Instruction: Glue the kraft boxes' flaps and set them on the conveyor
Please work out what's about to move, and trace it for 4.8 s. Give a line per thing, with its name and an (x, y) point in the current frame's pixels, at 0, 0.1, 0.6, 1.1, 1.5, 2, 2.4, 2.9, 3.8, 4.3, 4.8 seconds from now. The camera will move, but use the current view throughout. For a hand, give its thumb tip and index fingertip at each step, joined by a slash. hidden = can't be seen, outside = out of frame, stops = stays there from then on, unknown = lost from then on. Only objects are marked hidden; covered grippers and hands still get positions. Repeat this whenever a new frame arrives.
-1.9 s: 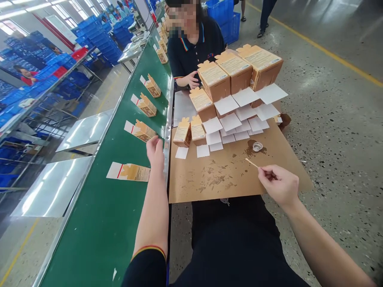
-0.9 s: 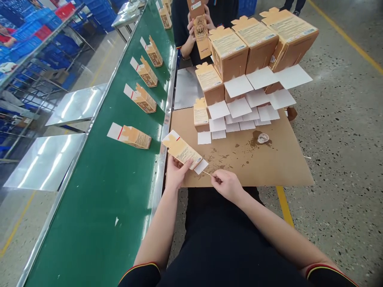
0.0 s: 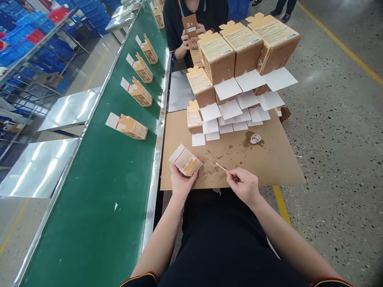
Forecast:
cotton swab: (222, 167) (223, 167) (227, 159) (258, 146) (262, 143) (260, 140) (207, 175) (223, 166) (225, 162) (234, 160) (231, 170)
kraft box: (187, 162) (188, 162) (112, 177) (108, 158) stops
kraft box: (192, 36) (192, 36) (192, 36) (192, 36) (166, 127) (178, 153) (180, 151) (189, 159) (118, 171) (115, 157) (115, 157)
kraft box: hidden hidden hidden hidden hidden (190, 36) (190, 36) (190, 36) (190, 36) (190, 36) (172, 156)
left hand: (198, 170)/(181, 164) (197, 170)/(181, 164) (135, 175)/(110, 181) (157, 128)/(152, 125) (163, 132)/(162, 137) (188, 164)/(180, 157) (193, 161)/(184, 156) (200, 170)/(185, 160) (137, 174)/(115, 176) (171, 117)/(169, 115) (180, 161)/(175, 154)
right hand: (229, 173)/(228, 180) (230, 172)/(228, 180) (235, 163)/(234, 170) (264, 152)/(264, 157) (267, 148)/(268, 153) (263, 143)/(266, 150) (213, 178)/(214, 185) (230, 171)/(229, 177) (233, 166)/(232, 173) (242, 166)/(241, 172) (239, 176)/(239, 181)

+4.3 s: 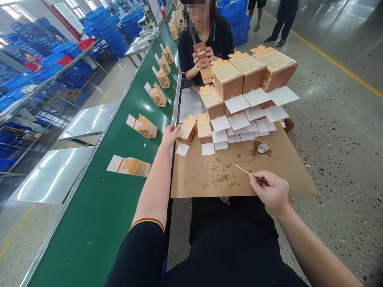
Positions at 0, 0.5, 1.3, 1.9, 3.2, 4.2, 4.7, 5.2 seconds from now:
cotton swab: (242, 169) (239, 179) (225, 178) (237, 179) (258, 176) (212, 189) (232, 187) (237, 181)
kraft box: (187, 129) (185, 163) (196, 170) hidden (161, 114) stops
kraft box: hidden hidden (189, 124) (189, 124) (172, 138) (191, 169) (197, 175) (149, 178)
left hand: (181, 128)/(178, 126) (189, 169)/(183, 163) (206, 180)/(187, 171) unknown
right hand: (250, 175)/(249, 181) (248, 185)/(248, 190) (232, 183)/(231, 191) (245, 183)/(244, 191) (266, 183)/(266, 189) (219, 191)/(222, 201) (240, 192)/(241, 201) (245, 186)/(246, 196)

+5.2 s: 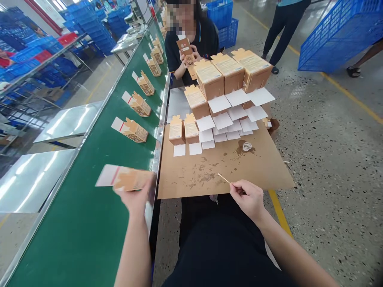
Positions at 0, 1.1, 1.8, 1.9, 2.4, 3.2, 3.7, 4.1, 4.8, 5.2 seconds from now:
cotton swab: (224, 179) (254, 150) (254, 149) (253, 149) (207, 185) (224, 176) (223, 171) (239, 167) (246, 169) (233, 180)
kraft box: (132, 179) (148, 96) stops
kraft box: (177, 130) (171, 134) (182, 163) (182, 161) (181, 160) (193, 168) (119, 175) (139, 129) stops
kraft box: hidden hidden hidden hidden hidden hidden (176, 80) (176, 80) (168, 125) (164, 151)
left hand: (149, 176)/(121, 178) (171, 141)/(169, 139) (193, 175)/(182, 164) (193, 173)/(182, 164) (192, 171)/(182, 164) (201, 181)/(187, 170) (137, 177)/(114, 177) (133, 167)/(124, 167) (168, 129)/(165, 130) (171, 168)/(163, 152)
right hand: (232, 184)/(232, 193) (257, 155)/(258, 159) (259, 153)/(260, 158) (256, 155)/(256, 160) (212, 187)/(214, 196) (231, 181)/(229, 188) (230, 175)/(230, 183) (245, 174)/(245, 179) (253, 177)/(252, 181) (243, 186)/(243, 192)

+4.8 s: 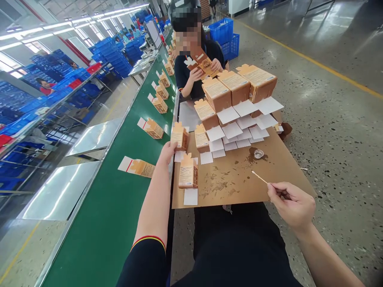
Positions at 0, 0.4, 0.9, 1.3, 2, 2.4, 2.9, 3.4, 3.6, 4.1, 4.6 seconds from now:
cotton swab: (260, 177) (246, 188) (233, 200) (249, 191) (255, 185) (248, 178) (253, 182) (221, 193) (217, 194) (232, 182) (239, 185)
kraft box: (189, 171) (189, 171) (189, 171) (189, 171) (189, 171) (189, 171) (191, 180) (192, 172) (192, 171) (201, 176) (167, 185)
kraft box: (180, 136) (184, 164) (212, 172) (220, 180) (149, 183) (149, 178) stops
left hand: (179, 139)/(176, 140) (185, 177)/(176, 162) (217, 181)/(206, 175) (227, 193)/(211, 182) (166, 185)/(142, 179) (154, 194)/(138, 195) (188, 178)/(187, 178) (199, 176)/(188, 170) (201, 178)/(188, 171) (212, 186)/(192, 179) (179, 185)/(157, 187)
right hand: (268, 184)/(268, 190) (258, 195)/(258, 202) (241, 203)/(243, 215) (257, 198)/(256, 206) (263, 193)/(264, 201) (256, 186)/(258, 192) (262, 189)/(263, 196) (229, 196)/(231, 206) (224, 197)/(229, 208) (239, 187)/(239, 195) (247, 190)/(248, 198)

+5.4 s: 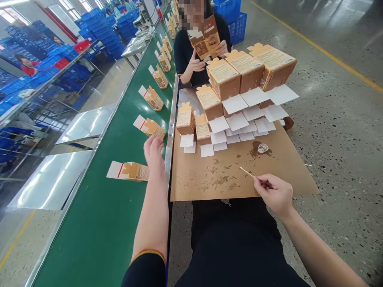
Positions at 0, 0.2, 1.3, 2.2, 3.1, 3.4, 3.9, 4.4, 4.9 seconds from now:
cotton swab: (247, 172) (248, 174) (221, 183) (243, 177) (255, 173) (259, 174) (233, 184) (212, 187) (232, 179)
kraft box: (185, 118) (186, 123) (192, 163) (168, 173) (155, 119) stops
kraft box: (189, 129) (189, 129) (189, 129) (189, 129) (189, 129) (187, 128) (179, 159) (184, 163) (196, 174)
right hand: (255, 178)/(255, 185) (255, 179)/(256, 186) (227, 186)/(231, 196) (250, 183)/(250, 191) (262, 180)/(262, 186) (267, 181)/(267, 189) (241, 188)/(242, 196) (219, 191)/(223, 200) (240, 185)/(240, 193)

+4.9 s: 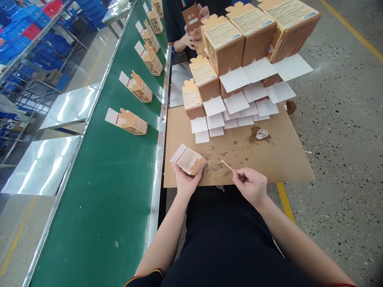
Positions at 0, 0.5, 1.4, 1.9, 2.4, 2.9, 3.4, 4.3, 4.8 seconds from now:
cotton swab: (227, 166) (242, 162) (268, 134) (267, 134) (226, 162) (213, 174) (235, 166) (230, 159) (254, 159)
kraft box: (190, 161) (150, 163) (129, 145) stops
kraft box: hidden (170, 81) (175, 116) (173, 137) (182, 152) (185, 152) (199, 163) (124, 162) (122, 144)
left hand: (201, 168)/(182, 161) (161, 162)/(134, 162) (171, 115)/(168, 115) (171, 136)/(168, 138) (185, 158)/(178, 150) (191, 158)/(180, 150) (205, 173)/(189, 164) (144, 163)/(121, 158) (148, 146)/(136, 142)
right hand: (235, 172)/(235, 180) (248, 169)/(247, 176) (272, 138)/(276, 143) (269, 137)/(275, 142) (235, 166)/(234, 171) (221, 177)/(223, 186) (242, 172)/(241, 179) (237, 163)/(237, 171) (261, 165)/(260, 172)

